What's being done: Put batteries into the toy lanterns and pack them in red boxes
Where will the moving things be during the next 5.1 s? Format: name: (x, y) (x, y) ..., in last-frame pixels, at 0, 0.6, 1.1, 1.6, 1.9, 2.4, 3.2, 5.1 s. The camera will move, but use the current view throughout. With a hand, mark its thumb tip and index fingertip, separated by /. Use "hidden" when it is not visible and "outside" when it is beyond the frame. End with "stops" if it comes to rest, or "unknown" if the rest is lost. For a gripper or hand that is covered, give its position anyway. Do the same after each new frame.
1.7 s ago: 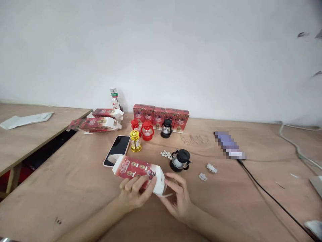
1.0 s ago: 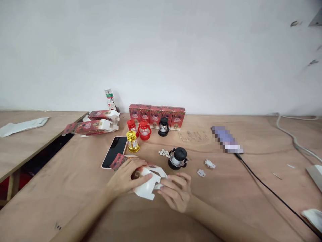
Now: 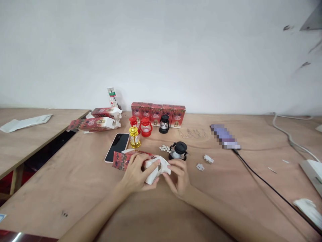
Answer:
red cardboard lantern box: (141, 165) (139, 166) (138, 166) (138, 162) (137, 162) (143, 166) (158, 168) hidden
black toy lantern: (178, 152) (178, 152) (178, 152) (178, 152) (178, 152) (178, 152) (178, 152) (167, 143)
left hand: (156, 174)/(160, 162) (152, 180)/(158, 173) (153, 177)/(158, 173) (158, 176)/(159, 163) (157, 177)/(158, 167) (161, 188)/(161, 180) (156, 182)/(147, 159) unknown
right hand: (167, 172)/(166, 167) (162, 180)/(158, 168) (160, 175)/(164, 172) (161, 171)/(163, 168) (160, 174)/(161, 173) (159, 188)/(156, 166) (157, 192)/(155, 179) (167, 151)/(164, 141)

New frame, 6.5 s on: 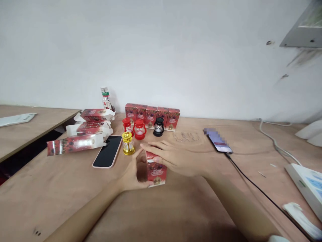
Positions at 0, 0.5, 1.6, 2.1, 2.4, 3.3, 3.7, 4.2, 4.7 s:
red cardboard lantern box: (155, 169) (154, 169) (183, 119) stops
gold toy lantern: (128, 143) (128, 143) (128, 143) (128, 143) (138, 139) (174, 137) (168, 139) (167, 142) (160, 148)
left hand: (155, 183)/(145, 145) (153, 183)/(152, 155) unknown
right hand: (152, 159)/(140, 147) (153, 183)/(139, 153) (187, 119)/(183, 105) (128, 141)/(113, 144) (141, 138)/(141, 135) (165, 138)/(169, 137) (157, 143)/(162, 138) (156, 146)/(162, 139) (157, 149)/(158, 141)

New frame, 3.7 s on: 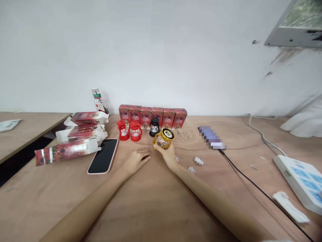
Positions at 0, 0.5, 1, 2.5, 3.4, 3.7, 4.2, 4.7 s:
gold toy lantern: (164, 139) (163, 143) (157, 149) (154, 151) (155, 149) (155, 149) (155, 150) (155, 152)
left hand: (150, 156)/(153, 154) (146, 151)/(147, 154) (145, 150)/(147, 151) (147, 147)/(149, 146) (141, 163)/(142, 167) (140, 159)/(141, 162) (150, 150)/(151, 152) (151, 150)/(153, 151)
right hand: (154, 145)/(159, 138) (153, 147)/(159, 140) (154, 151)/(155, 142) (153, 153)/(151, 144) (155, 151)/(154, 144) (155, 151)/(154, 144) (153, 151)/(153, 144) (152, 153)/(151, 145)

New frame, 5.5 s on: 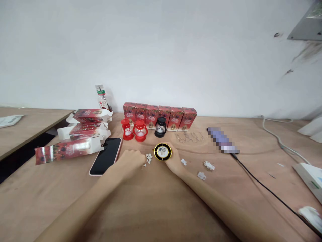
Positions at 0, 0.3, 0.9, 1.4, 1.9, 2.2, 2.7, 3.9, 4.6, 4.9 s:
gold toy lantern: (163, 152) (163, 152) (160, 156) (160, 157) (161, 154) (171, 143) (182, 136) (183, 141) (165, 159) (161, 161)
small white battery cover: (202, 175) (202, 175) (202, 175) (202, 175) (202, 175) hidden hidden (185, 179) (174, 184) (167, 187)
left hand: (138, 161)/(139, 165) (141, 163)/(141, 167) (153, 150)/(156, 154) (157, 152)/(157, 156) (159, 155)/(160, 155) (164, 164)/(169, 156) (204, 186)/(210, 181) (180, 180)/(184, 178) (169, 205)/(174, 207) (164, 200)/(172, 198)
right hand: (160, 154)/(159, 147) (160, 155)/(159, 147) (158, 156)/(156, 148) (159, 157)/(156, 149) (159, 156)/(157, 148) (166, 145)/(167, 138) (174, 143)/(176, 140) (173, 145)/(176, 139) (160, 160)/(158, 153) (161, 161)/(157, 153)

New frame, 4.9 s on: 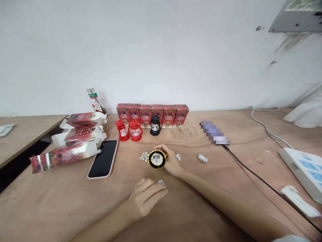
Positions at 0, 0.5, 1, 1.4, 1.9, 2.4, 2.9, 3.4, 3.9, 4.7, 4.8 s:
gold toy lantern: (157, 159) (157, 159) (157, 162) (156, 163) (156, 163) (157, 162) (156, 163) (155, 167) stops
small white battery cover: (161, 183) (156, 172) (155, 172) (158, 170) (153, 169) stops
left hand: (159, 195)/(168, 192) (153, 180)/(161, 178) (155, 177)/(158, 176) (154, 175)/(158, 174) (150, 171)/(152, 171) (152, 173)/(155, 168) (151, 173)/(154, 173) stops
right hand: (157, 159)/(153, 151) (156, 159)/(153, 152) (156, 161)/(152, 154) (156, 163)/(152, 155) (155, 163)/(152, 155) (155, 163)/(152, 154) (156, 164)/(152, 155) (154, 169)/(150, 159) (152, 169)/(150, 158) (156, 169)/(150, 158) (156, 169)/(149, 159)

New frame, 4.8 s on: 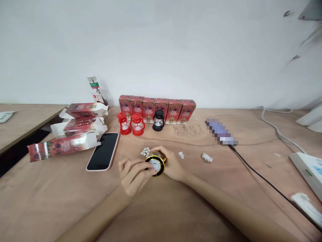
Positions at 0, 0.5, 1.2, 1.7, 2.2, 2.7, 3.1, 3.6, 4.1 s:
left hand: (152, 170)/(154, 171) (152, 168)/(155, 171) (155, 169)/(158, 166) (152, 169)/(155, 164) (154, 173)/(151, 170) stops
right hand: (157, 165)/(151, 154) (154, 165)/(151, 154) (155, 162)/(153, 152) (155, 162)/(151, 152) (155, 163)/(150, 156) (154, 163)/(149, 157) (154, 163)/(149, 156) (154, 163)/(149, 157) (155, 164)/(151, 146)

